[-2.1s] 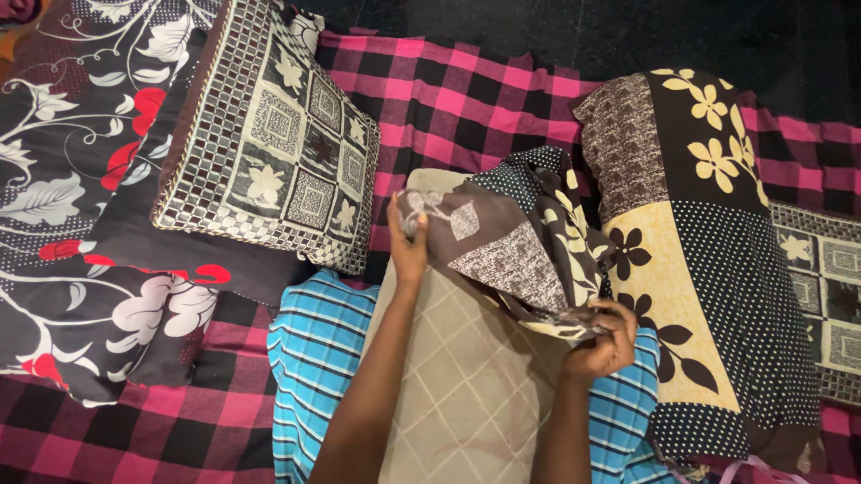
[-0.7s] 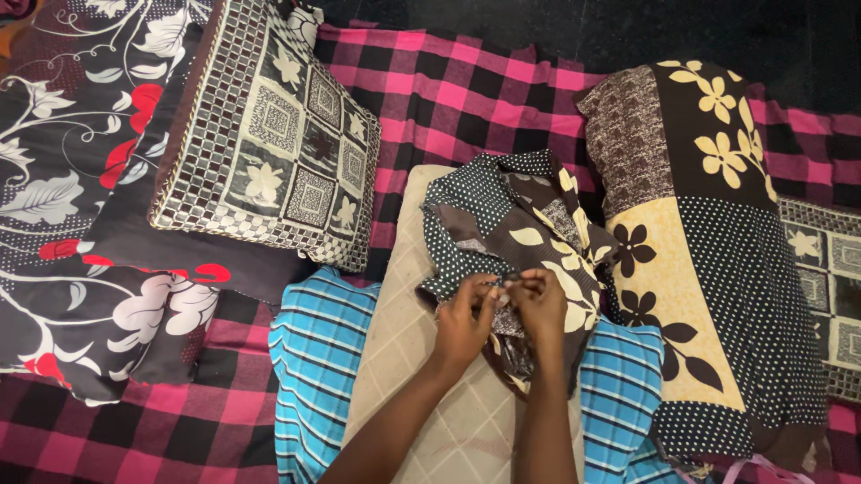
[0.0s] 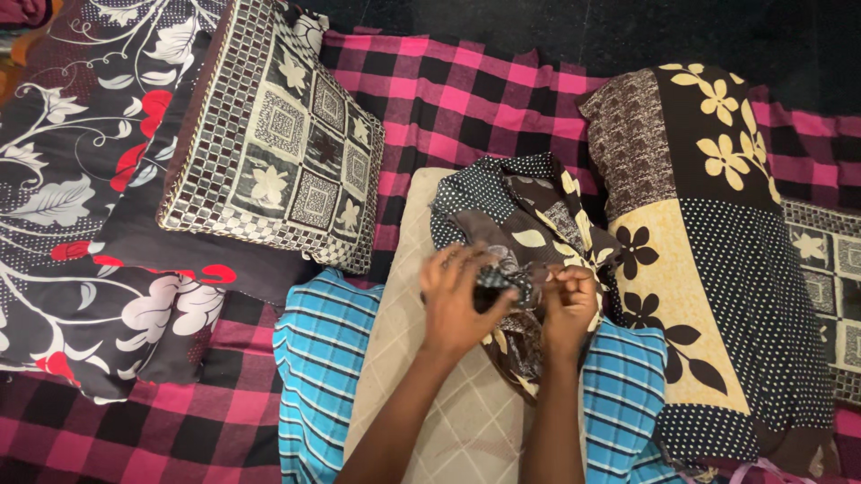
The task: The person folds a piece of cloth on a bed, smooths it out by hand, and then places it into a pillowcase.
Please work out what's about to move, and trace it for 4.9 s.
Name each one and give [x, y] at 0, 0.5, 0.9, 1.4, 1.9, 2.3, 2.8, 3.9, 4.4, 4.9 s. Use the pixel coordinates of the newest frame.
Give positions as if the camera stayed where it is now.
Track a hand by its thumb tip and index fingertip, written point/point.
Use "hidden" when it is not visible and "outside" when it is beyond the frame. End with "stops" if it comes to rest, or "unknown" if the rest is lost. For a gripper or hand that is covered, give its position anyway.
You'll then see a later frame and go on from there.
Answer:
brown patchwork floral pillowcase: [522, 258] [517, 258] [516, 257] [518, 260] [518, 260] [519, 260] [501, 277] [475, 303] [467, 306] [467, 303]
left hand: [506, 294]/[487, 264] [475, 297]/[483, 289] [470, 297]/[473, 292] [478, 290]/[465, 286] [476, 307]/[464, 260] [485, 312]/[468, 273] [359, 258]/[348, 257] [498, 328]/[464, 279] [494, 289]/[484, 276] [504, 299]/[493, 300]
right hand: [546, 280]/[562, 276] [551, 276]/[593, 249] [518, 289]/[548, 271] [499, 288]/[503, 290] [507, 297]/[506, 289] [502, 291]/[496, 288] [561, 296]/[590, 284] [550, 288]/[551, 290] [558, 292]/[545, 268] [528, 292]/[529, 279]

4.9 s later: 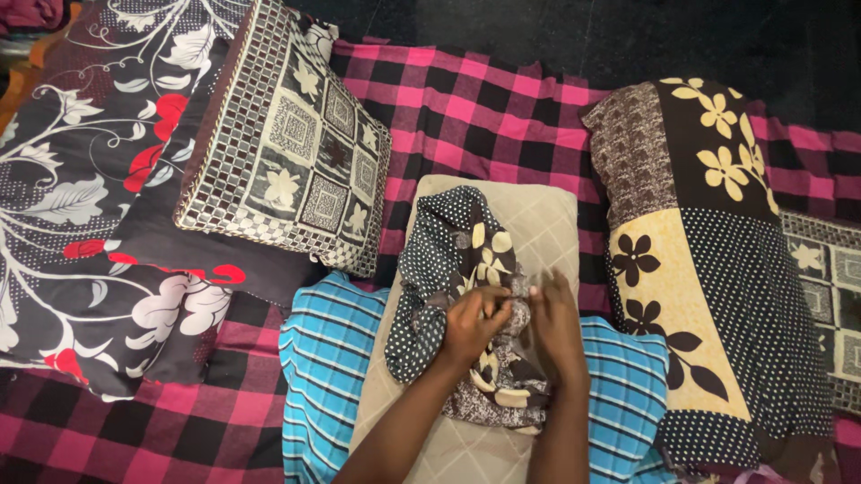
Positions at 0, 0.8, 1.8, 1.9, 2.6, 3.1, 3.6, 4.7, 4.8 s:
brown patchwork floral pillowcase: [471, 307] [472, 311] [481, 345] [476, 341] [480, 336] [487, 353] stops
left hand: [508, 302]/[497, 302] [532, 339]/[504, 265] [509, 345]/[508, 331] [518, 357]/[523, 340] [538, 348]/[490, 290] [499, 282]/[487, 266] [478, 281]/[477, 261] [501, 283]/[470, 236] [524, 321]/[523, 266]
right hand: [531, 296]/[532, 284] [541, 296]/[540, 292] [492, 289]/[498, 269] [495, 287]/[499, 276] [524, 271]/[526, 263] [544, 263]/[564, 241] [504, 280]/[525, 242] [529, 275]/[531, 265] [524, 278]/[525, 269]

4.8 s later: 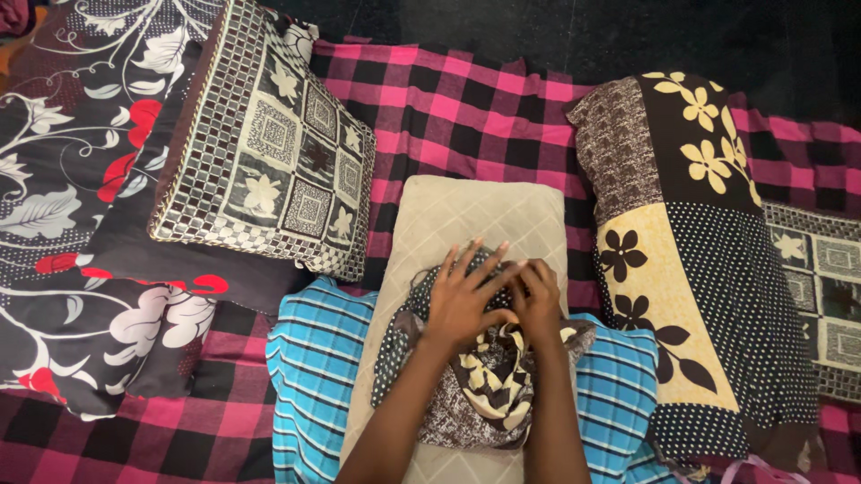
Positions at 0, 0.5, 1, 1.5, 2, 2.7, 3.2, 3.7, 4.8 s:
brown patchwork floral pillowcase: [484, 352] [488, 335] [499, 299] [491, 311] [490, 316] [504, 271] [509, 268] [514, 270] [498, 276]
left hand: [516, 320]/[513, 264] [459, 292]/[441, 270] [455, 245]/[414, 205] [493, 306]/[512, 249] [442, 319]/[430, 280] [438, 277]/[446, 262] [479, 287]/[454, 267] [450, 284]/[440, 275] [386, 272]/[387, 265]
right hand: [515, 276]/[516, 267] [536, 316]/[565, 319] [596, 240]/[611, 213] [520, 296]/[533, 272] [539, 345]/[547, 312] [558, 279]/[554, 259] [508, 290]/[516, 277] [525, 290]/[530, 282] [526, 328]/[549, 307]

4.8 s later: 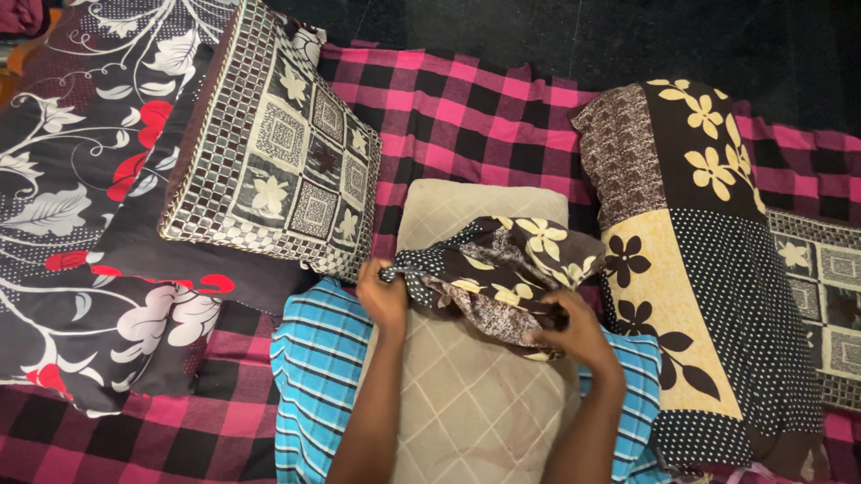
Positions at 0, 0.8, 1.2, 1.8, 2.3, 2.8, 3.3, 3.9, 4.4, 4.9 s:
brown patchwork floral pillowcase: [500, 280] [511, 277] [507, 257] [483, 263] [498, 280] [515, 256] [527, 242] [526, 260] [515, 295] [505, 353]
left hand: [389, 275]/[391, 268] [430, 285]/[421, 293] [468, 281]/[430, 238] [459, 305]/[451, 286] [441, 192]/[428, 163] [508, 293]/[482, 311] [485, 263]/[446, 235] [422, 260]/[418, 247] [423, 307]/[405, 295] [416, 342]/[428, 325]
right hand: [529, 331]/[551, 310] [609, 298]/[612, 322] [533, 294]/[543, 281] [516, 310]/[523, 301] [551, 377]/[536, 307] [618, 292]/[599, 281] [589, 298]/[613, 278] [640, 299]/[637, 310] [664, 337]/[650, 347] [596, 349]/[588, 321]

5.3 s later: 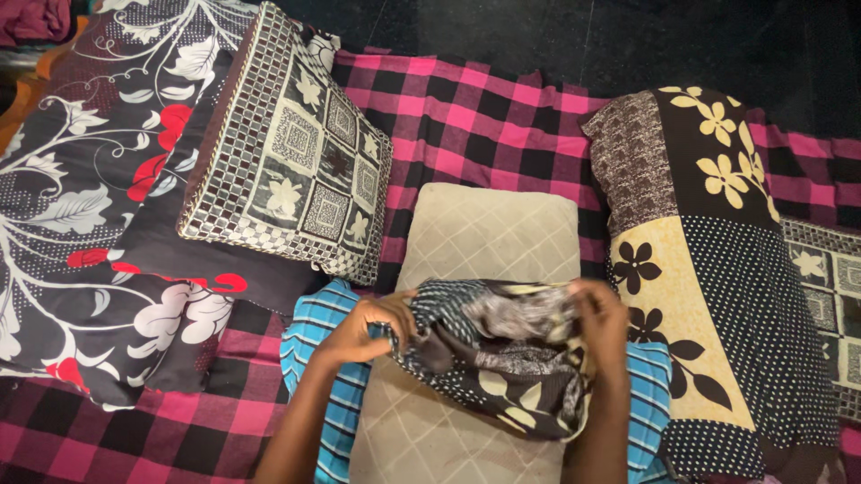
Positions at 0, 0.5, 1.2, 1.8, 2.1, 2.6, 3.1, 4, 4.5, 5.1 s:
brown patchwork floral pillowcase: [498, 350] [506, 290] [513, 281] [518, 274] [521, 279] [523, 294] [522, 289] stops
left hand: [398, 353]/[402, 349] [421, 297]/[417, 292] [427, 303]/[415, 285] [434, 283]/[435, 274] [433, 299]/[429, 281] [437, 290]/[437, 270] [387, 271]/[387, 275] [463, 299]/[452, 292] [484, 322]/[482, 294] [463, 300]/[470, 286]
right hand: [570, 291]/[569, 285] [622, 250]/[623, 237] [608, 282]/[622, 262] [610, 315]/[608, 310] [650, 305]/[630, 308] [619, 306]/[614, 319] [653, 293]/[648, 297] [513, 293]/[507, 295] [526, 286]/[515, 280] [515, 293]/[511, 282]

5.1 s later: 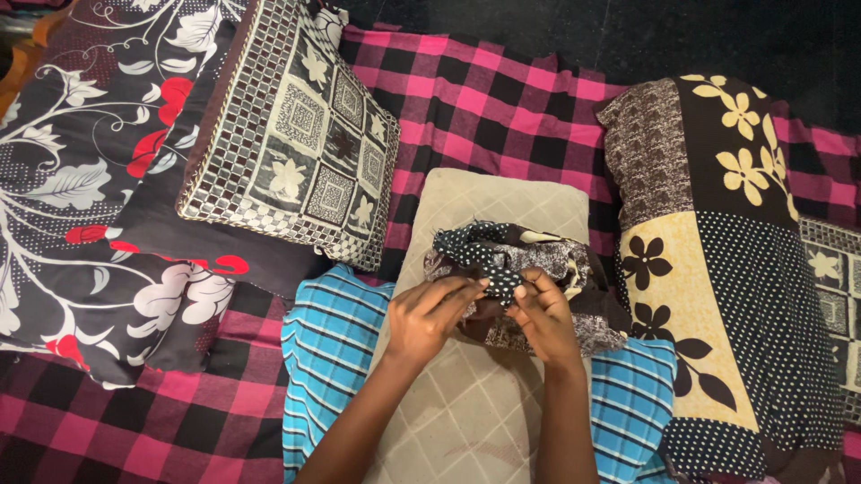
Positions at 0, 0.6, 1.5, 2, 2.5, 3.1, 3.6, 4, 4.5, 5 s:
brown patchwork floral pillowcase: [525, 285] [523, 288] [520, 290] [499, 302] [495, 300] [498, 294] [496, 294] [507, 298] [505, 329] [495, 342]
left hand: [471, 297]/[479, 283] [471, 285]/[466, 289] [474, 313]/[467, 299] [396, 284]/[401, 299] [582, 360]/[541, 324] [539, 319]/[532, 320] [543, 329]/[535, 314] [536, 363]/[519, 317] [445, 380]/[444, 369] [476, 321]/[456, 281]
right hand: [521, 290]/[518, 278] [519, 282]/[521, 269] [505, 299]/[502, 291] [600, 302]/[603, 288] [610, 312]/[603, 321] [613, 305]/[617, 305] [602, 322]/[603, 317] [673, 326]/[669, 328] [618, 353]/[615, 355] [532, 306]/[537, 266]

